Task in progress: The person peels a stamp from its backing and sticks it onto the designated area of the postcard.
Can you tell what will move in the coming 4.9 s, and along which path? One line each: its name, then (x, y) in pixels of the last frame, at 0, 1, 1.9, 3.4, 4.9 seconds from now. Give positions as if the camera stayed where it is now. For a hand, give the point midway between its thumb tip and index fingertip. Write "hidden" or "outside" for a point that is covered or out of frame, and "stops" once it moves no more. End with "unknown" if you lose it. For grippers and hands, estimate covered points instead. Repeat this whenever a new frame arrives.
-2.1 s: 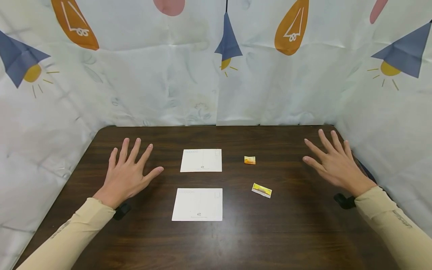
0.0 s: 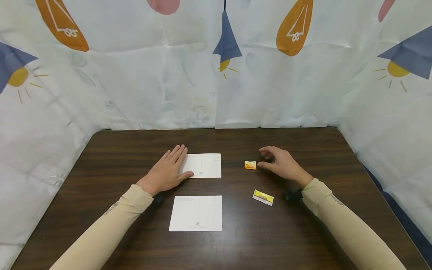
small orange stamp: (250, 165) (250, 165) (250, 167) (250, 165) (240, 170)
right hand: (254, 158) (249, 165) (247, 167) (247, 163) (236, 169)

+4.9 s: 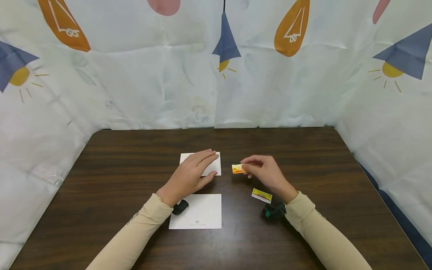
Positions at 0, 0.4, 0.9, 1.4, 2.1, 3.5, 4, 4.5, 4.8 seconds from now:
left hand: (210, 165) (217, 170) (222, 175) (224, 176) (225, 177) (227, 169) stops

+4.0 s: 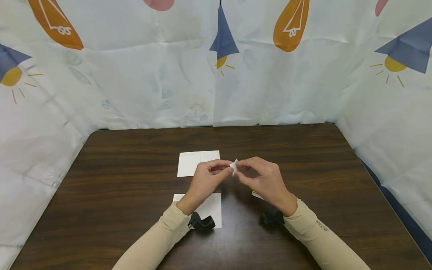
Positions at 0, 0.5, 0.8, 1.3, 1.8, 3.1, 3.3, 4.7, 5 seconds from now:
small white stamp backing paper: (236, 166) (235, 167) (236, 166) (236, 167) (237, 169) (243, 164) (243, 163) (251, 159) (252, 162)
left hand: (227, 169) (228, 170) (228, 169) (229, 170) (228, 171) (225, 168) (224, 167) (219, 167) (218, 167)
right hand: (231, 171) (232, 171) (233, 171) (233, 172) (236, 170) (240, 164) (241, 163) (249, 158) (250, 162)

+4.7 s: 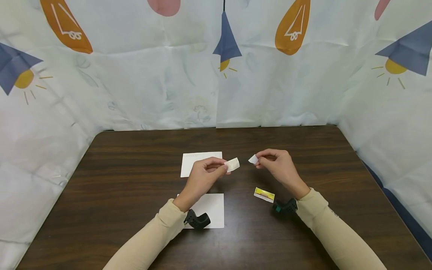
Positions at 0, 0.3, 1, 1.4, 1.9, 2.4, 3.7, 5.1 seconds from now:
small orange stamp: (232, 164) (231, 165) (231, 165) (231, 165) (231, 166) (233, 168) (235, 176) (228, 158)
left hand: (222, 167) (221, 167) (221, 166) (221, 167) (221, 166) (221, 168) (225, 174) (194, 162)
right hand: (252, 159) (252, 163) (256, 163) (256, 163) (250, 164) (241, 168) (234, 186) (228, 160)

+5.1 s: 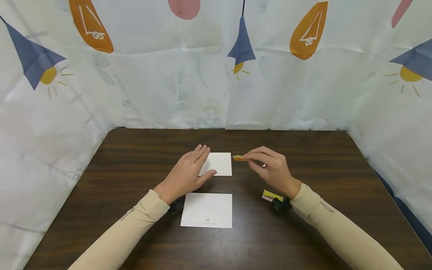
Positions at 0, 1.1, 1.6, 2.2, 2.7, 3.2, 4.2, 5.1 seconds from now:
small orange stamp: (239, 158) (225, 155) (223, 155) stops
left hand: (205, 161) (192, 165) unknown
right hand: (239, 161) (222, 152) (220, 152) stops

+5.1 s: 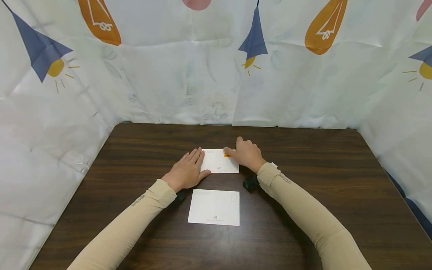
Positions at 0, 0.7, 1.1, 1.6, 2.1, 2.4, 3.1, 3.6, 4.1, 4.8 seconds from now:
right hand: (225, 149) (227, 151) (225, 151) (230, 156) (231, 153) (237, 149) (257, 154) (269, 176) (277, 194) (276, 198)

